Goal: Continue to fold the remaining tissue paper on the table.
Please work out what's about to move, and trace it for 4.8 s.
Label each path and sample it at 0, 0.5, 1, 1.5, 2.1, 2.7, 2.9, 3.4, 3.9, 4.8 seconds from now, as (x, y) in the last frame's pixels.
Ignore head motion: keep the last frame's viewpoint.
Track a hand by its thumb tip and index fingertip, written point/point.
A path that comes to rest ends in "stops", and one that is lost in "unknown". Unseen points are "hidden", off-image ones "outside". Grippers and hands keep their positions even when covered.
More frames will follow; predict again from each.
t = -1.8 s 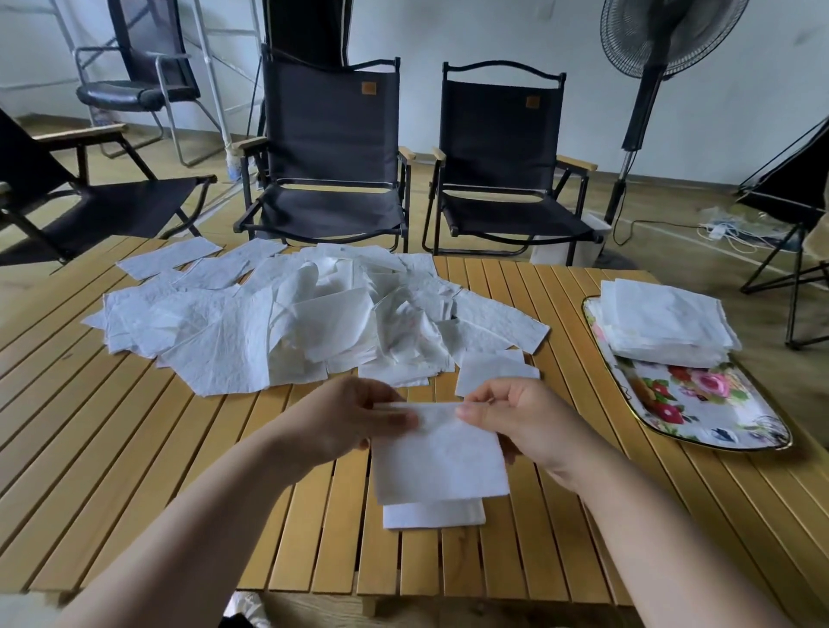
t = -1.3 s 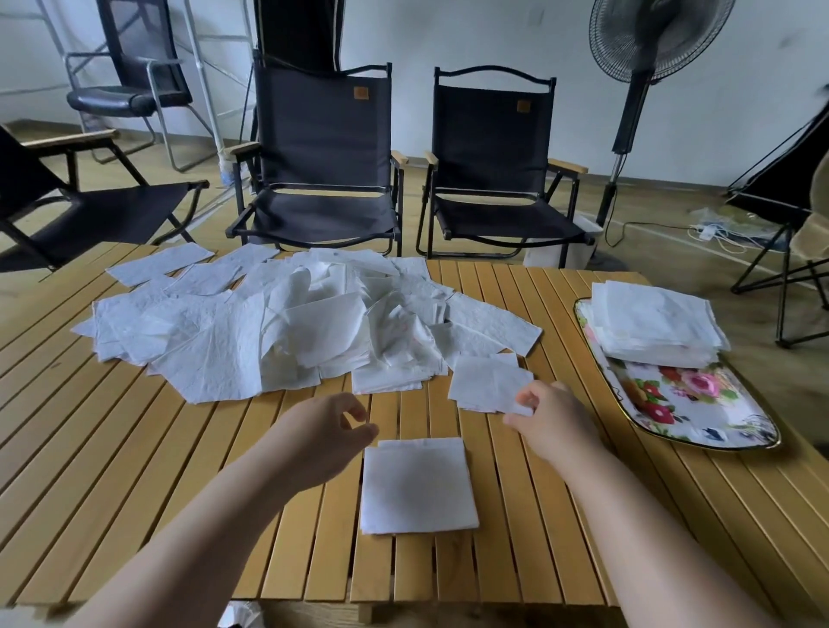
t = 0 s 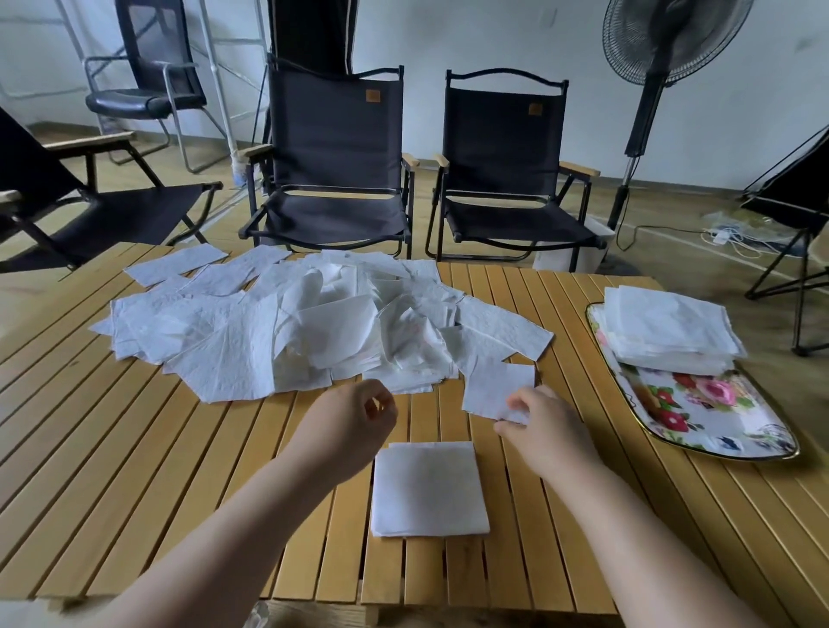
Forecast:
white square tissue: (499, 391) (442, 398) (434, 404) (434, 409) (436, 500) (438, 498) (435, 488) (438, 491) (438, 491) hidden
white rectangular tissue: (479, 348) (479, 348) (479, 348) (479, 348) (479, 348) (479, 348) (479, 348) (479, 348) (464, 371) (440, 483)
long white tissue: (505, 328) (505, 328) (505, 328) (505, 328) (505, 328) (505, 328) (505, 328) (505, 328) (504, 349) (471, 382)
left hand: (393, 400)/(393, 406) (418, 389)/(413, 378) (414, 391)/(393, 418) (403, 377)/(417, 388) (398, 452)/(384, 443) (407, 459)/(402, 449) (406, 443)/(401, 437) (397, 403)/(395, 400) (394, 401)/(393, 399) (386, 469)/(385, 462)
right hand: (499, 414)/(507, 402) (472, 396)/(472, 401) (453, 397)/(454, 390) (456, 403)/(446, 394) (457, 462)/(470, 445) (462, 455)/(471, 453) (463, 452)/(469, 450) (463, 387)/(469, 352) (476, 389)/(480, 396) (479, 450)/(492, 458)

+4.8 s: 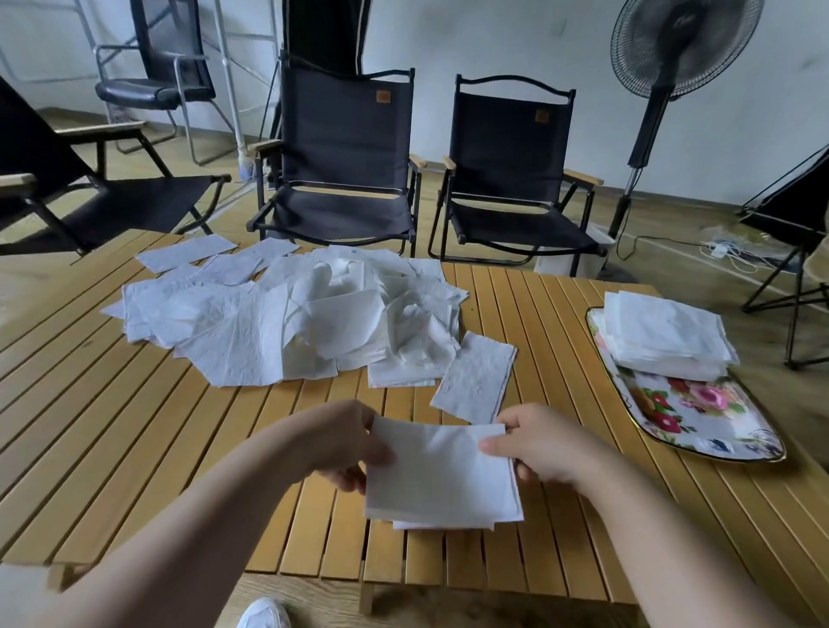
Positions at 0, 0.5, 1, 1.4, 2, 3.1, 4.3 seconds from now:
long white tissue: (474, 377) (465, 381) (449, 365) (438, 479) (427, 480) (427, 480) hidden
white square tissue: hidden hidden hidden hidden hidden (373, 355) (443, 499)
left hand: (390, 456)/(389, 450) (384, 422)/(365, 406) (424, 360)/(419, 368) (391, 467)/(380, 468) (302, 347)/(305, 358) (355, 362)/(337, 330) (392, 409)/(387, 420)
right hand: (480, 441)/(492, 450) (470, 406)/(474, 409) (510, 357)/(486, 356) (481, 475)/(501, 487) (414, 379)/(422, 344) (399, 349)/(399, 336) (499, 399)/(503, 381)

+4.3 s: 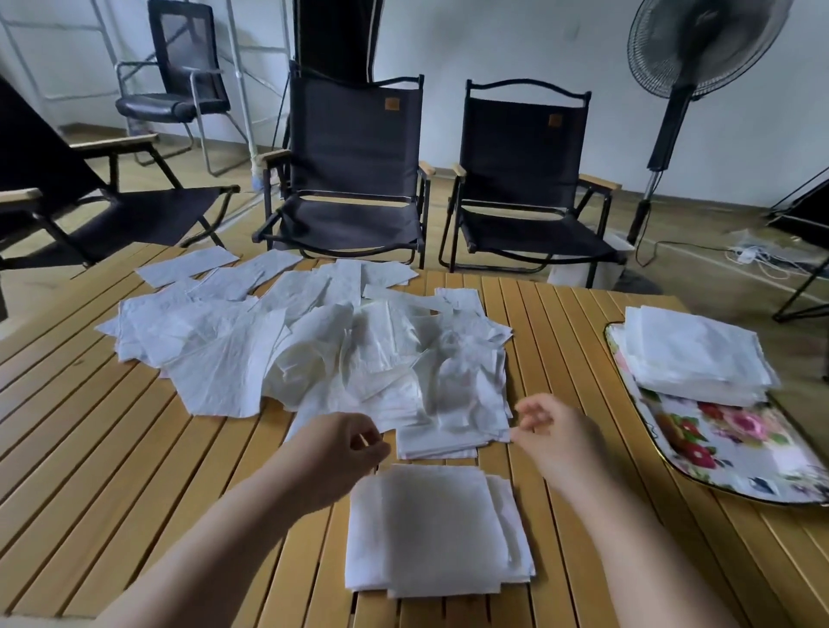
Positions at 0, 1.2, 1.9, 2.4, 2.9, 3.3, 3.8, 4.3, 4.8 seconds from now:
pink-printed tissue: (464, 404) (439, 469) (431, 456) (430, 454) (429, 458) (434, 466) (451, 445) (453, 464) (442, 524)
left hand: (389, 440)/(383, 452) (414, 427)/(409, 443) (398, 404)/(406, 428) (399, 405)/(407, 423) (399, 409)/(409, 427) (403, 413)/(405, 435) (413, 414)/(411, 436) (413, 421)/(417, 442) (400, 480)/(402, 481)
right hand: (508, 428)/(512, 407) (467, 420)/(458, 428) (493, 438)/(468, 429) (485, 427)/(473, 416) (482, 437)/(472, 416) (491, 418)/(466, 409) (493, 395)/(475, 393) (469, 416)/(461, 415) (460, 485)/(486, 500)

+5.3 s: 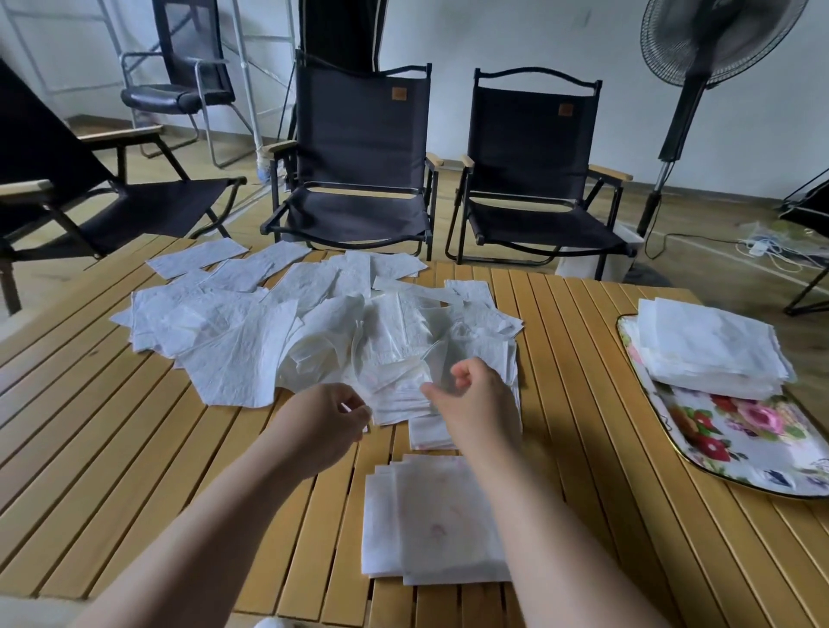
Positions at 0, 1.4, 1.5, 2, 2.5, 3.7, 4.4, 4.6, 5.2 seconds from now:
white rectangular tissue: hidden (461, 403) (456, 411) (453, 520) (440, 520) hidden hidden hidden hidden
small white tissue: hidden (419, 492) (419, 492) (419, 492) (409, 431) (457, 527) (449, 523) stops
white square tissue: hidden hidden hidden hidden hidden (480, 392) (480, 392) (475, 398) (451, 392)
left hand: (367, 407)/(368, 419) (406, 388)/(414, 386) (405, 387)/(414, 391) (398, 466)/(396, 480) (389, 468)/(389, 474) (400, 510)/(397, 523) (380, 423)/(377, 445) (380, 419)/(376, 440) (413, 392)/(421, 395)
right hand: (424, 383)/(449, 373) (501, 370)/(508, 326) (505, 382)/(507, 349) (497, 472)/(518, 486) (440, 431)/(453, 434) (480, 506)/(493, 496) (490, 402)/(479, 376) (497, 393)/(491, 372) (495, 397)/(489, 381)

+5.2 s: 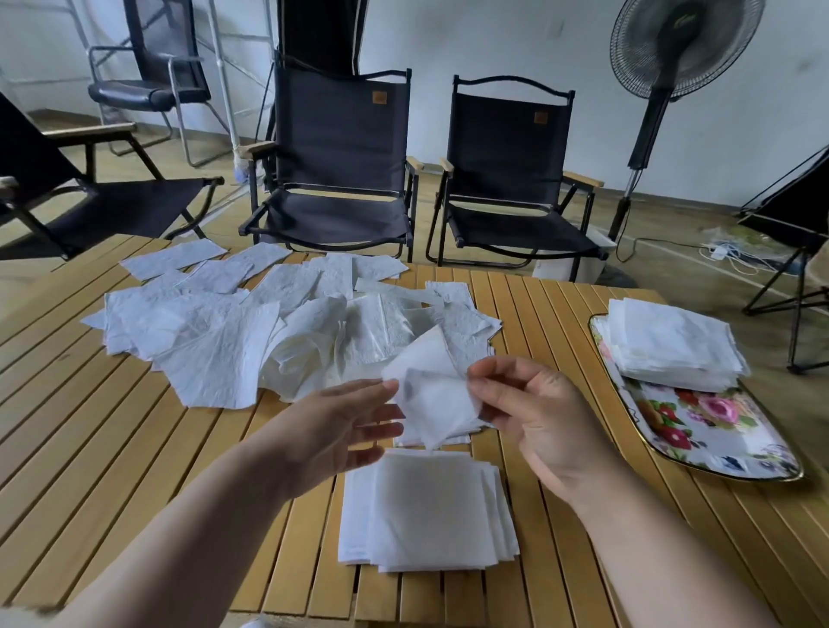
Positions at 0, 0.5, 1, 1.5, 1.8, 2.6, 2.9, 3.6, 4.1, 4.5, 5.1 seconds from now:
white square tissue: (434, 388) (414, 417) (417, 432) (436, 512) (432, 515) (432, 515) (432, 515) hidden hidden hidden hidden
white rectangular tissue: hidden hidden hidden (460, 381) (460, 381) (464, 387) (444, 388) (428, 514) stops
white rectangular tissue: hidden hidden hidden hidden hidden hidden hidden (466, 387) (463, 384) (469, 399) (454, 427)
left hand: (397, 388)/(405, 392) (388, 394)/(390, 395) (401, 404)/(396, 413) (401, 483)/(398, 473) (379, 437)/(363, 463) (377, 410)/(368, 408) (407, 397)/(408, 391) (389, 439)/(363, 452) (373, 405)/(365, 394) (406, 396)/(394, 376) (394, 408)/(400, 415)
right hand: (476, 392)/(469, 377) (463, 402)/(451, 398) (450, 406)/(449, 413) (453, 489)/(476, 501) (473, 405)/(476, 388) (477, 371)/(470, 371) (494, 368)/(481, 353) (480, 427)/(486, 414) (488, 395)/(480, 396) (514, 362)/(487, 365) (500, 384)/(490, 363)

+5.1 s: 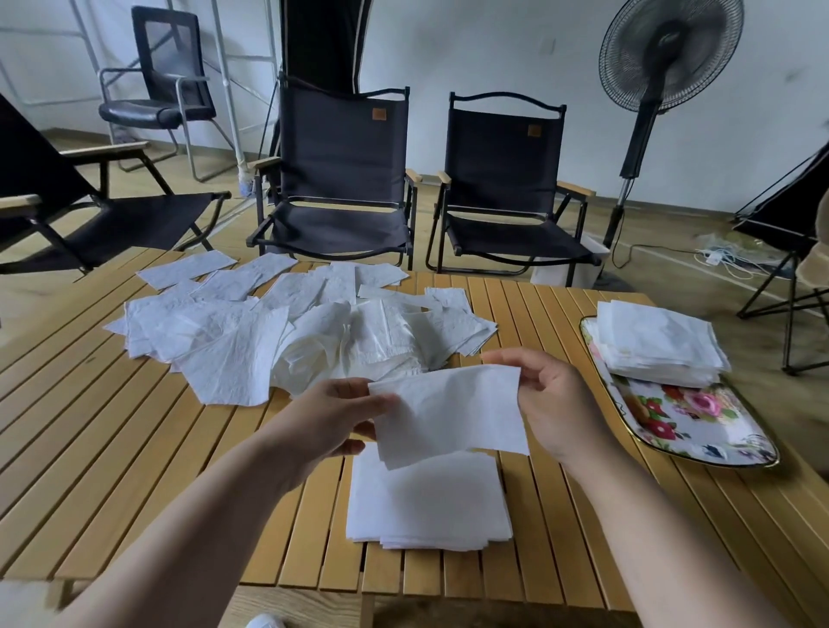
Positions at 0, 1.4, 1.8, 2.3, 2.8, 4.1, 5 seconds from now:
white rectangular tissue: (449, 414) (430, 501) (428, 502) (428, 502) (428, 502) hidden hidden
pink-printed tissue: hidden (438, 404) (434, 404) (430, 392) (440, 393) (432, 505) hidden
pink-printed tissue: hidden hidden hidden (434, 423) (434, 423) (435, 416) (429, 472)
left hand: (396, 398)/(400, 405) (383, 441)/(371, 447) (378, 422)/(369, 427) (398, 416)/(384, 369) (406, 394)/(407, 400) (382, 416)/(376, 427) (410, 449)/(395, 464)
right hand: (492, 377)/(482, 357) (483, 445)/(504, 457) (467, 415)/(461, 402) (472, 387)/(470, 395) (458, 399)/(457, 381) (469, 416)/(470, 421) (469, 450)/(477, 462)

